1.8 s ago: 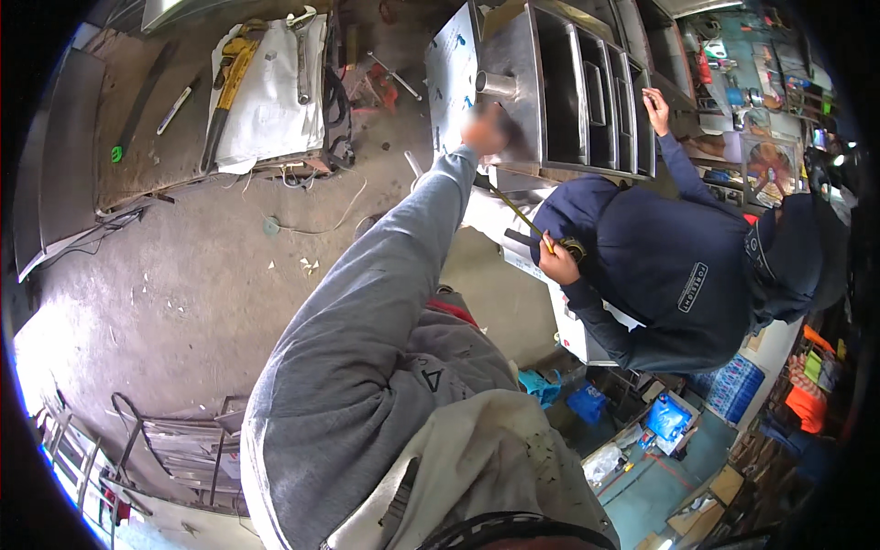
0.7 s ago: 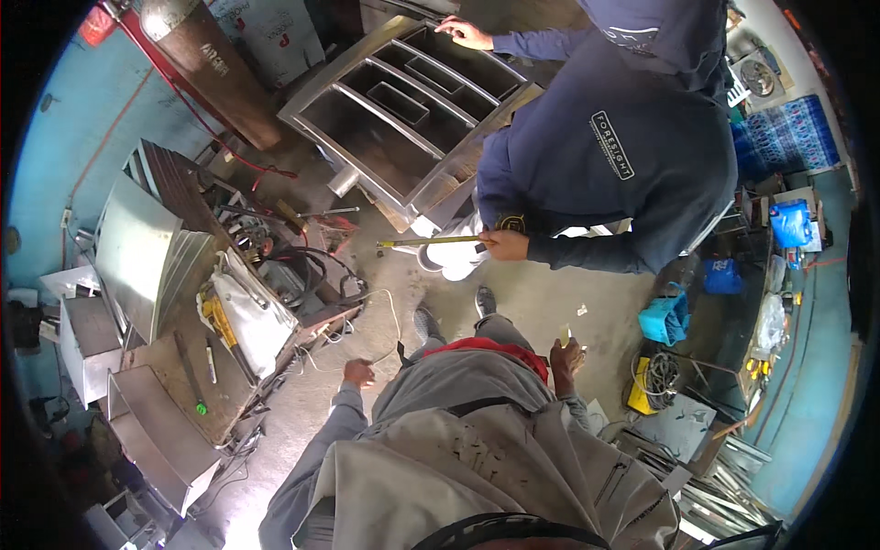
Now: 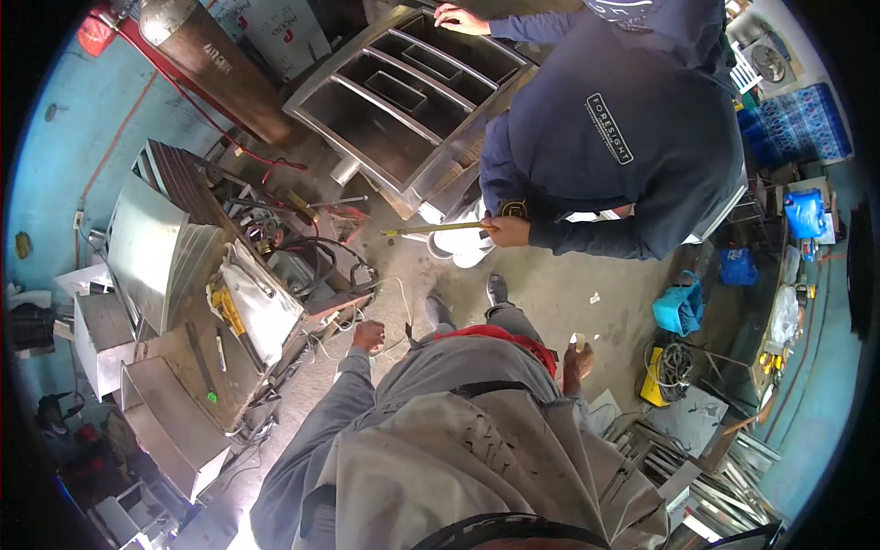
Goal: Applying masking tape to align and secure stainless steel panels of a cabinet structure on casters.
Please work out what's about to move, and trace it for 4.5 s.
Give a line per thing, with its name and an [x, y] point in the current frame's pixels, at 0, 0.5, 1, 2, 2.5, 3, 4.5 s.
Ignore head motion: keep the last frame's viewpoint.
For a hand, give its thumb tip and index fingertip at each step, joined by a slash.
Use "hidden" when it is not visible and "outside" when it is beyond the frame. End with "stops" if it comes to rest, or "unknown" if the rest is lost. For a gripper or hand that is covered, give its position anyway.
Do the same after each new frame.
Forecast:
roll of masking tape: [579, 342] [552, 340] hidden hidden hidden hidden [591, 381]
left hand: [388, 325]/[392, 324] [371, 313]/[376, 312] [359, 258]/[354, 245] [137, 265]/[114, 276] [386, 306]/[390, 293] [388, 319]/[390, 317] [426, 339]/[427, 336]
right hand: [573, 338]/[582, 340] [547, 333]/[548, 339] [547, 334]/[557, 339] [555, 343]/[563, 347] [547, 329]/[558, 329] [540, 352]/[542, 345] [583, 369]/[581, 362]

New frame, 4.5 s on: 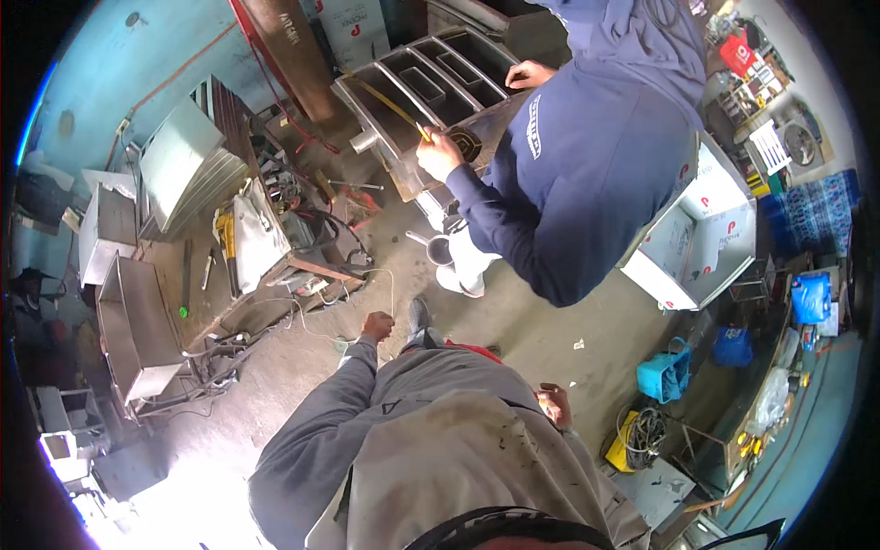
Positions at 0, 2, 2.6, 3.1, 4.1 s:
roll of masking tape: [545, 400] [599, 440] [687, 406] [707, 327] [757, 285]
open steel cabinet shell with Phoenix film: [692, 234] [692, 234] [692, 234] [692, 234] [727, 191]
left hand: [392, 319]/[393, 317] [535, 381]/[533, 377] [615, 315]/[608, 316] [608, 243]/[589, 227] [698, 204]/[694, 188]
right hand: [539, 386]/[539, 380] [613, 446]/[615, 417] [696, 393]/[695, 388] [710, 313]/[705, 311] [750, 262]/[757, 269]

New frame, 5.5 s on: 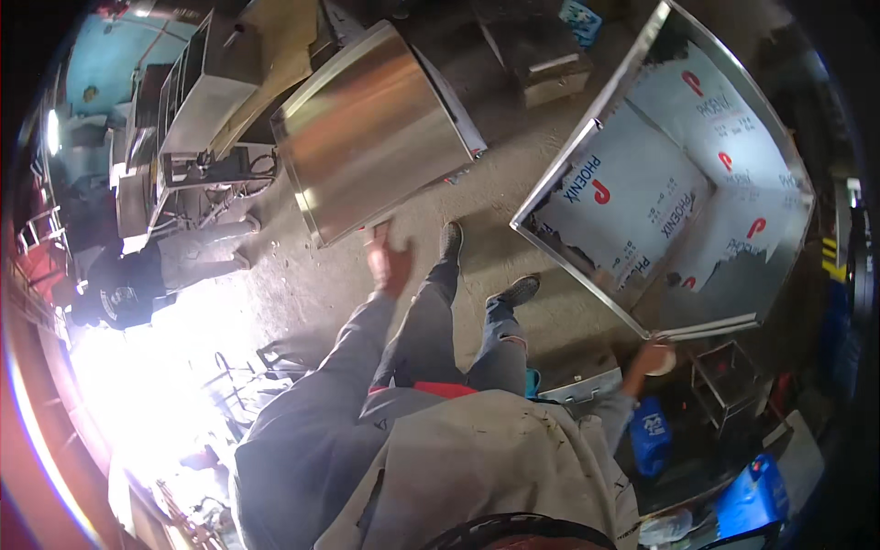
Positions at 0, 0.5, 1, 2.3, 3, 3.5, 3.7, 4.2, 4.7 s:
roll of masking tape: [660, 359] [498, 132] hidden [329, 103] [323, 158] [621, 316] [643, 334] [663, 284] hidden
open steel cabinet shell with Phoenix film: [667, 186] [673, 189] [673, 189] [673, 189] [673, 189] [673, 200] [677, 194] [668, 176] [646, 152]
steel base panel with red casters: [371, 135] [375, 137] [372, 136] [305, 98] [334, 162] [335, 158] [372, 163] [344, 149] [337, 150]
left hand: [409, 235]/[392, 210] [312, 194]/[306, 196] [304, 179]/[311, 187] [303, 134]/[319, 124] [269, 204]/[257, 192] [292, 194]/[295, 189] [287, 206]/[289, 205] [291, 189]/[281, 188] [290, 191]/[280, 189]
right hand: [660, 326]/[671, 337] [463, 136]/[476, 134] [449, 132]/[460, 131] [288, 179]/[294, 132] [290, 190]/[291, 174] [654, 311]/[665, 305] [661, 297]/[661, 285] [666, 248]/[665, 245] [611, 204]/[616, 204]

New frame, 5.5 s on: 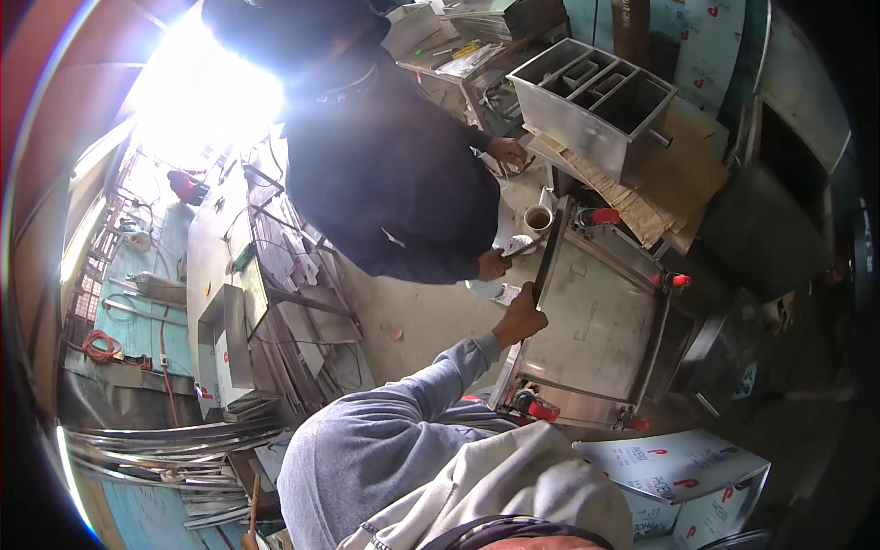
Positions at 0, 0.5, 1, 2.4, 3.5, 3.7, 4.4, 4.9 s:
roll of masking tape: hidden hidden [617, 472] [623, 391] hidden hidden [656, 433] [649, 449]
steel base panel with red casters: [591, 327] [594, 327] [590, 324] [587, 326] [594, 339] [574, 334] [582, 351] [604, 359]
left hand: [539, 310]/[533, 289] [538, 312]/[533, 291] [533, 317]/[528, 300] [529, 316]/[524, 300] [526, 323]/[522, 311] [518, 314]/[516, 308] [528, 300]/[531, 301] [536, 315]/[533, 311]
right hand: [603, 494]/[606, 496] [600, 484]/[600, 486] [632, 447]/[630, 447] [631, 371]/[637, 375] [648, 384]/[654, 387] [655, 388]/[660, 391] [656, 419]/[658, 421] [645, 424]/[649, 425]

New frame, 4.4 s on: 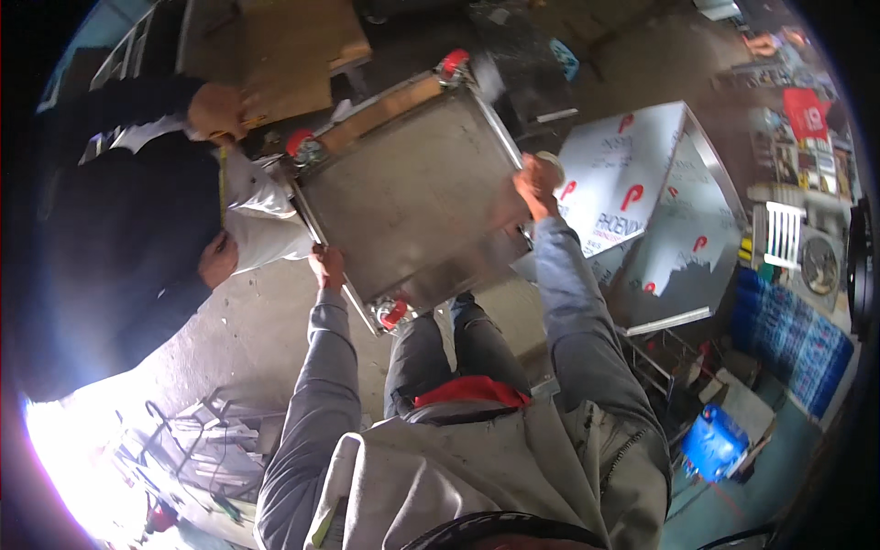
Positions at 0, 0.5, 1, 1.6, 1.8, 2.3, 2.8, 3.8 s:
roll of masking tape: [547, 170] [558, 184] [497, 272] [546, 382] [541, 410] [482, 466] [520, 473] [518, 482]
steel base panel with red casters: [410, 203] [432, 184] [421, 199] stops
left hand: [326, 234]/[329, 232] [346, 233]/[340, 233] [404, 272]/[400, 249] [546, 387]/[545, 346] [543, 417]/[542, 373] [487, 474]/[487, 440] [531, 457]/[532, 442] [522, 474]/[531, 456]
right hand: [532, 163]/[536, 162] [529, 176]/[533, 172] [477, 290]/[511, 229] [532, 411]/[567, 348] [531, 444]/[562, 383] [479, 482]/[485, 450] [532, 482]/[538, 454] [546, 466]/[543, 457]

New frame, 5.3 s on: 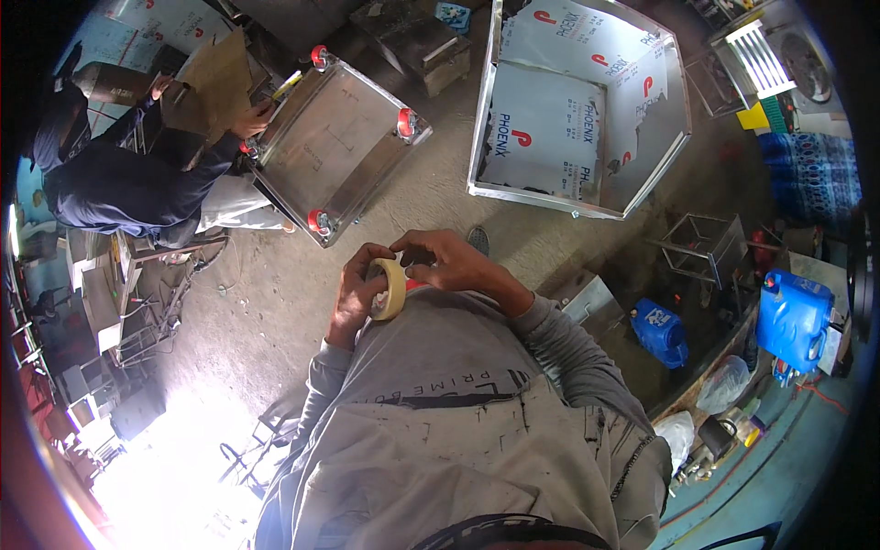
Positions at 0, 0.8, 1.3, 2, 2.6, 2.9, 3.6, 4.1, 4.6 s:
roll of masking tape: [386, 289] [387, 285] [388, 286] [392, 254] [402, 258] [400, 258] [396, 253] [395, 248] [404, 240]
left hand: [391, 274]/[391, 254] [390, 271]/[390, 250] [391, 274]/[392, 251] [374, 235]/[382, 221] [398, 238]/[402, 218] [379, 228]/[396, 220] [383, 229]/[388, 221] [362, 228]/[377, 231] [381, 232]/[390, 225]
right hand: [411, 268]/[397, 247] [413, 267]/[399, 245] [414, 268]/[400, 245] [407, 282]/[395, 252] [405, 287]/[407, 260] [410, 281]/[409, 260] [409, 280]/[413, 255] [411, 252]/[414, 245] [424, 221]/[418, 210]

